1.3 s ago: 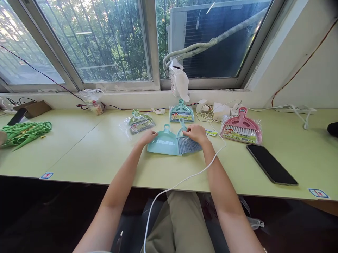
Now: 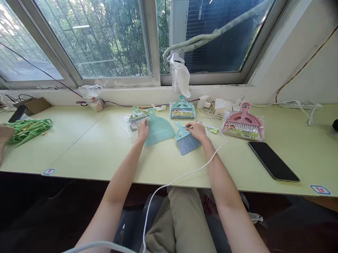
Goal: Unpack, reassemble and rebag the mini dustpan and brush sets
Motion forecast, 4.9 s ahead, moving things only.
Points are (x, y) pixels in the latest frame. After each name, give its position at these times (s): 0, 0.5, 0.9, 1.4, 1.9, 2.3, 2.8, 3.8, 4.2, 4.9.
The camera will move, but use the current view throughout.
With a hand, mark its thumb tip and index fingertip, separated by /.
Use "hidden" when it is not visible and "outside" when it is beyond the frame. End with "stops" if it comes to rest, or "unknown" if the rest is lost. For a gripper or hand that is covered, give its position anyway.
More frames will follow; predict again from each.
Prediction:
teal mini dustpan: (158, 129) (170, 136) (173, 138) (173, 139) (172, 137) (169, 130) (168, 130) (168, 131) (168, 131) (166, 122)
teal mini brush with gray bristles: (186, 140) (171, 136) (173, 138) (173, 139) (172, 137) (169, 129) (168, 129) (168, 130) (168, 130) (166, 121)
yellow-green printed label card: (209, 129) (209, 129) (209, 129) (209, 129) (209, 129) (202, 127) (200, 126) (172, 136) (171, 136) (170, 127)
left hand: (147, 123)/(150, 121) (164, 125)/(165, 127) (170, 130)/(168, 130) (171, 131)/(167, 131) (169, 135)/(169, 131) (165, 130)/(163, 125) (165, 129)/(163, 125) (166, 127)/(165, 128) (168, 131)/(166, 127) (162, 127)/(159, 120)
right hand: (186, 129)/(185, 128) (175, 126)/(176, 125) (171, 129)/(172, 125) (171, 131)/(173, 128) (190, 121)/(188, 121) (200, 128)/(201, 126) (197, 128)/(200, 124) (173, 134)/(172, 133) (172, 133)/(172, 132) (175, 125)/(177, 123)

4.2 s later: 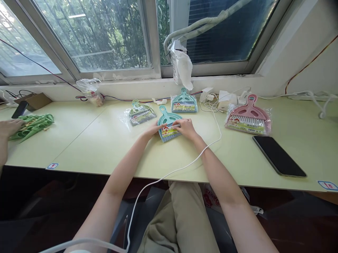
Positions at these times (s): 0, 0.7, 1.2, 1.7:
teal mini dustpan: (169, 126) (167, 116) (168, 115) (170, 116)
teal mini brush with gray bristles: (168, 124) (166, 115) (168, 114) (169, 115)
yellow-green printed label card: (171, 131) (169, 121) (171, 120) (173, 120)
left hand: (168, 126)/(167, 121) (163, 121)/(159, 114) (162, 120)/(160, 115) (161, 123)/(163, 117)
right hand: (173, 127)/(173, 127) (176, 119)/(178, 118) stops

